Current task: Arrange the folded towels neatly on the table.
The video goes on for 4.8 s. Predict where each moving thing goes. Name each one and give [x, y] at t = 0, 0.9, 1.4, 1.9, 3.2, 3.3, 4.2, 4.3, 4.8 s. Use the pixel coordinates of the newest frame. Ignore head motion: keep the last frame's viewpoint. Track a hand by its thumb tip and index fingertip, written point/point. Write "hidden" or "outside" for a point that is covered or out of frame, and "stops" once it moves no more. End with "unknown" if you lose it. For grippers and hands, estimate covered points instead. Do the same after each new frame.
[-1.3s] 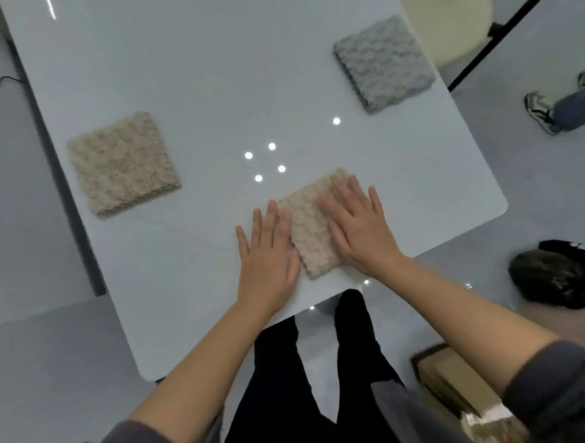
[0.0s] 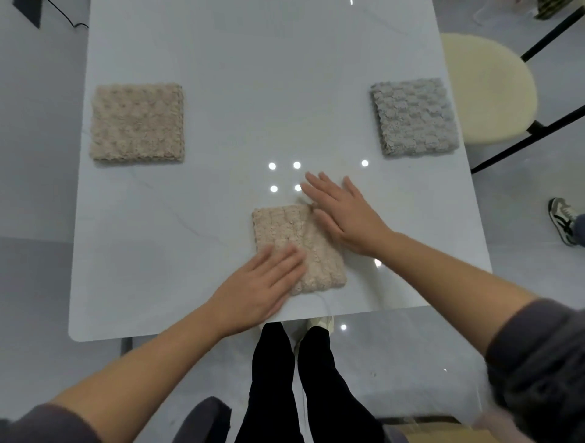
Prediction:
left hand: [289, 287]/[304, 259] [287, 263]/[295, 228] [290, 253]/[281, 215] [292, 249]/[284, 208] [384, 264]/[361, 207] [385, 263]/[362, 205] [411, 202]/[363, 171] [412, 192]/[362, 165] [412, 176]/[359, 164]
right hand: [316, 208]/[303, 183] [316, 217]/[309, 184] [308, 246]/[308, 211] [313, 241]/[307, 215] [413, 226]/[367, 204] [415, 219]/[368, 202] [419, 165]/[366, 143] [421, 156]/[367, 135] [418, 146]/[367, 133]

